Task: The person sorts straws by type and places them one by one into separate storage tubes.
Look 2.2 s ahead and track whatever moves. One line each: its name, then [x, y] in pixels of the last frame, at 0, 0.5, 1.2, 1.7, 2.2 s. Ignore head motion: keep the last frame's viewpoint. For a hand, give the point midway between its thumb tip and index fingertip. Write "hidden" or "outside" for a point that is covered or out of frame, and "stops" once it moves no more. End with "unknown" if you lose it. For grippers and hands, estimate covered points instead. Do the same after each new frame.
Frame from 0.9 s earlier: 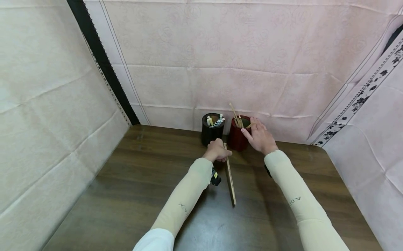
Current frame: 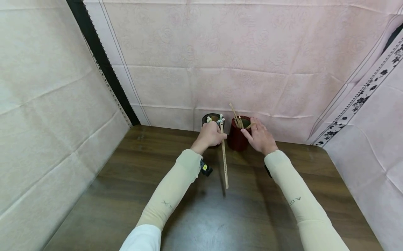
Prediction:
tan paper-wrapped straw: [224, 157] [221, 135] [222, 89] [236, 93] hidden
left hand: [221, 138] [219, 118] [217, 77] [231, 82] [240, 96]

